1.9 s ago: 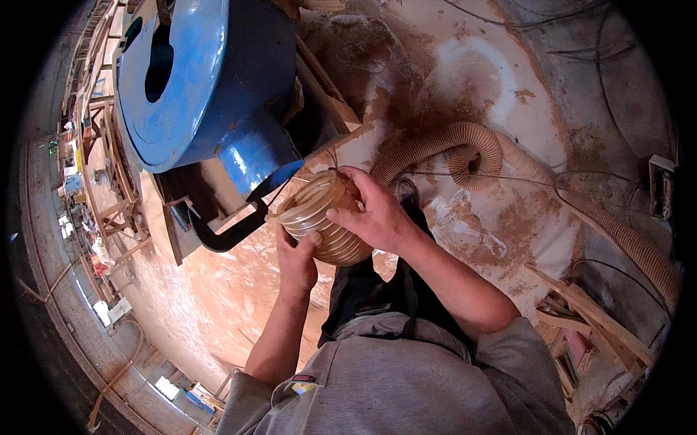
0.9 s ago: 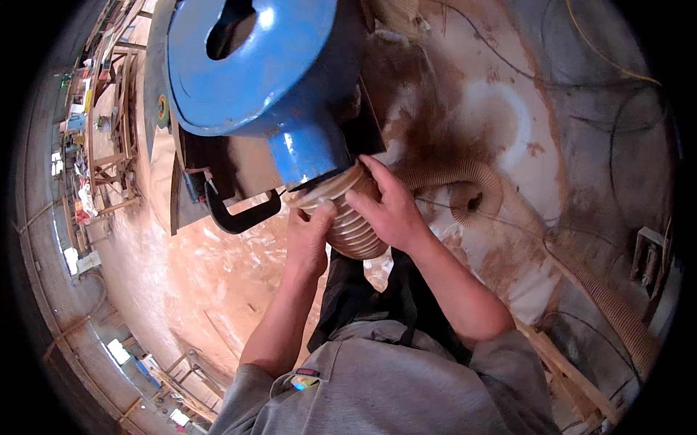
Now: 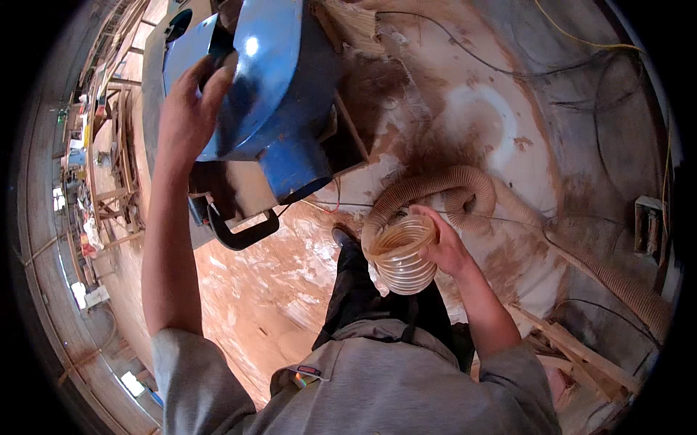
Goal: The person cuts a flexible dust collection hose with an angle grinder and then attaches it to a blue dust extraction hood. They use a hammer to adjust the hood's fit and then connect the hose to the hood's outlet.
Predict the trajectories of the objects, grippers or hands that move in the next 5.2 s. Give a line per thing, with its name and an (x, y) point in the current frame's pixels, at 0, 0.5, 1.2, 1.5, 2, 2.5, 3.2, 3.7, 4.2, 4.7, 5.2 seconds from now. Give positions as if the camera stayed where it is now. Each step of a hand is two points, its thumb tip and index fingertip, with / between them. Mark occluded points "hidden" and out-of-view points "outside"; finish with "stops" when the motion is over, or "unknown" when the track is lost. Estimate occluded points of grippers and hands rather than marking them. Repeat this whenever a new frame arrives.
blue metal dust hood: (256, 92) (266, 85) (71, 122) (93, 283) (203, 365) (236, 373) (235, 342) (213, 320) (186, 306) (164, 284) (153, 256)
ribbed flexible dust hose: (403, 252) (388, 272) (398, 208) (378, 129) (390, 119) (384, 154) (351, 240) stops
left hand: (225, 69)/(214, 58) (251, 35)/(234, 67) unknown
right hand: (418, 255)/(413, 207) (405, 282)/(413, 233) (414, 226)/(420, 186) (350, 71)/(366, 57) (263, 39)/(285, 49) (360, 40)/(395, 31) (423, 177)/(428, 186) (370, 250)/(382, 255) (260, 263)/(270, 268) (168, 169)/(175, 171) (153, 154)/(161, 154)

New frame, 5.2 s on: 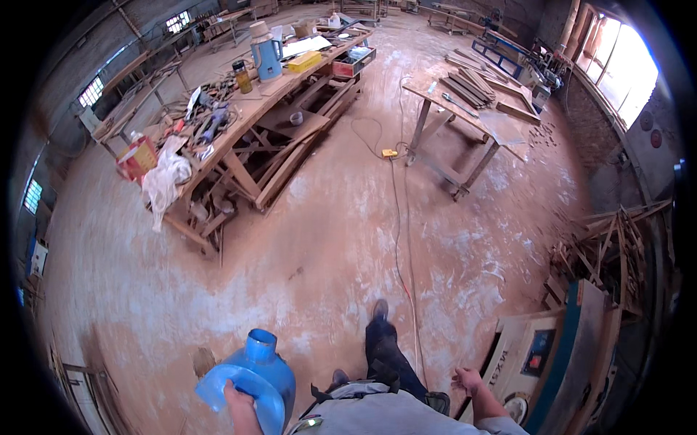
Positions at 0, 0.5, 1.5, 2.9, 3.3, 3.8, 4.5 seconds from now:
blue metal dust hood: (253, 383) (250, 309) (284, 141) (348, 181) (352, 234) (327, 316) (317, 334)
black claw hammer: hidden hidden (340, 27) hidden (331, 119) (258, 202) (275, 289)
left hand: (227, 378)/(239, 373) (227, 309)/(240, 308) (268, 135)/(275, 144) (362, 186)/(356, 190) (357, 237)/(361, 246) (318, 319)/(329, 321) (310, 331)/(322, 335)
right hand: (456, 366)/(454, 370) (431, 165)/(432, 169) (347, 35)/(346, 33) (377, 58)/(379, 58) (337, 118)/(338, 116) (262, 204)/(260, 200) (279, 286)/(279, 282)

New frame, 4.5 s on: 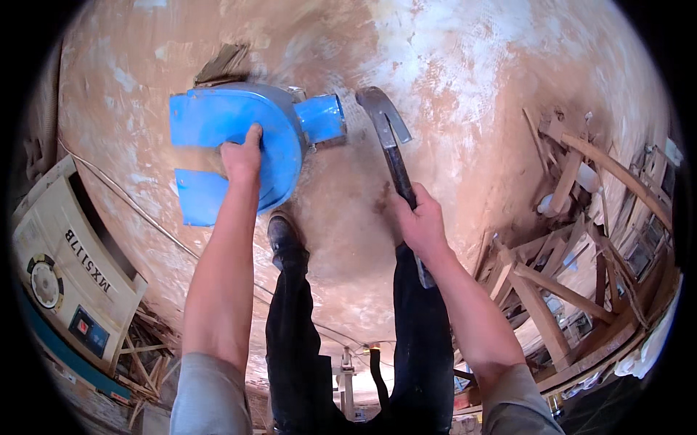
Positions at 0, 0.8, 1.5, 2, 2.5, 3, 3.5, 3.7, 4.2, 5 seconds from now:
blue metal dust hood: (248, 136) (245, 130) (244, 127) (246, 120) (251, 117) (251, 120) stops
black claw hammer: (399, 174) (380, 155) (409, 123) (421, 110) (385, 133) (385, 150) (387, 168) (393, 175) (383, 186) (364, 230)
left hand: (260, 131)/(240, 140) (306, 165)/(276, 124) (301, 173)/(276, 129) (298, 176)/(281, 130) (294, 181)/(285, 133) (294, 186)/(284, 139) (286, 187)/(283, 146) (288, 190)/(283, 143) (283, 191)/(281, 144) (280, 194)/(288, 150)
right hand: (392, 197)/(400, 198) (376, 170)/(384, 175) (402, 149)/(405, 160) (406, 151)/(407, 163) (388, 136)/(395, 157) (379, 132)/(392, 161) (380, 167)/(392, 184) (378, 208)/(386, 210) (361, 219)/(370, 224) (353, 238)/(361, 240)

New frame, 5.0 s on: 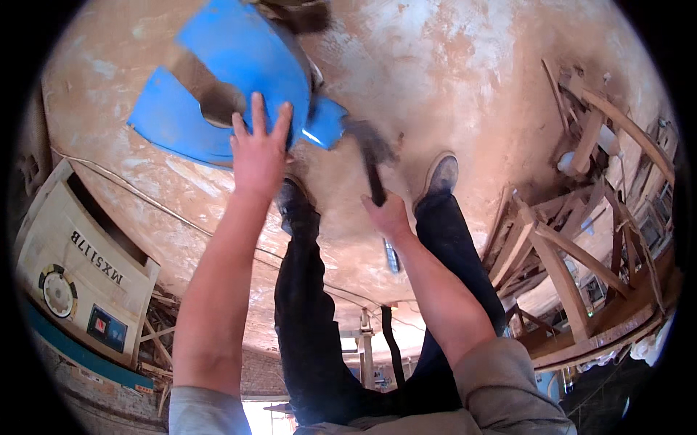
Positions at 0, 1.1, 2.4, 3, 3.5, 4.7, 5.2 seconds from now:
blue metal dust hood: (240, 85) (240, 85) (258, 88) (258, 82) (253, 81) (224, 66) (223, 89)
black claw hammer: (377, 187) (373, 231) (438, 167) (397, 138) (423, 112) (458, 189) (453, 161)
left hand: (280, 156)/(285, 106) (279, 147)/(286, 104) (254, 62)/(230, 78) (283, 75)/(258, 86) (290, 82)/(256, 97) (170, 102)/(185, 80) (201, 97)/(212, 83)
right hand: (366, 196)/(374, 198) (388, 229)/(402, 203) (446, 194)/(456, 199) (408, 160)/(414, 156) (424, 135)/(426, 145) (454, 192)/(455, 209) (446, 182)/(447, 190)

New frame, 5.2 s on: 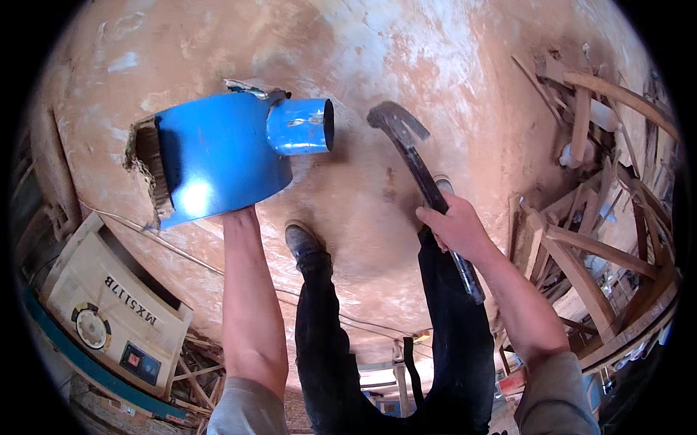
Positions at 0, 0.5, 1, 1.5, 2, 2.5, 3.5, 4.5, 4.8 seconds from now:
blue metal dust hood: (223, 152) (272, 164) (272, 156) (286, 156) (280, 175) (260, 131) (264, 95) (278, 100) (277, 101)
black claw hammer: (427, 187) (390, 160) (383, 196) (373, 205) (420, 211) (414, 184) (416, 131) (438, 129) (415, 127)
left hand: (205, 162)/(214, 148) (255, 181)/(263, 173) (255, 212)/(249, 205) (283, 97)/(267, 104) (300, 234)/(291, 232) (259, 199)/(247, 198) (303, 131)/(288, 129) (311, 135)/(306, 139) (313, 142)/(303, 141)
right hand: (421, 208)/(426, 215) (374, 173)/(387, 184) (370, 206)/(383, 218) (363, 217)/(376, 226) (407, 211)/(413, 225) (402, 206)/(410, 213) (409, 151)/(411, 150) (429, 131)/(432, 149) (412, 117)/(413, 132)

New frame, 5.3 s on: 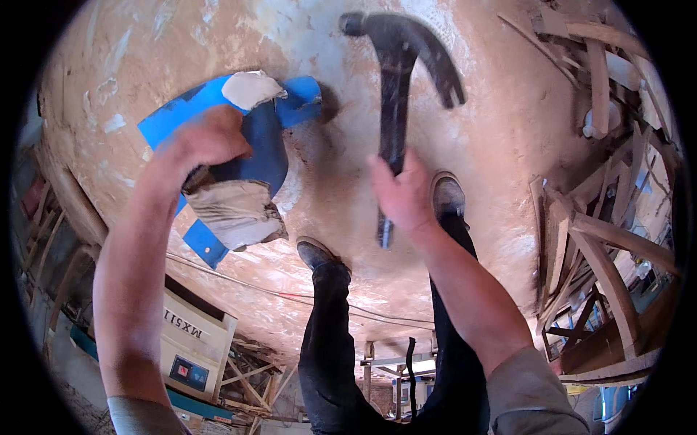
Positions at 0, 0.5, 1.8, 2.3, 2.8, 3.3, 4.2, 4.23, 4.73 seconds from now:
blue metal dust hood: (240, 147) (232, 146) (208, 229) (198, 367) (241, 377) (245, 387) (231, 400) (227, 400) (225, 420)
black claw hammer: (394, 114) (349, 161) (487, 261) (512, 330) (460, 413) (410, 424) outside outside outside
left hand: (246, 154)/(236, 143) (230, 139)/(224, 129) (186, 267)/(185, 263) (180, 396)/(193, 390) (213, 402)/(226, 398) (214, 413)/(226, 403) (204, 417)/(215, 421) (205, 418)/(215, 422) (202, 434)/outside
right hand: (365, 161)/(375, 164) (336, 170)/(348, 177) (492, 228)/(485, 251) (521, 292)/(515, 317) (471, 414)/(449, 407) (407, 423)/(409, 429) outside outside outside

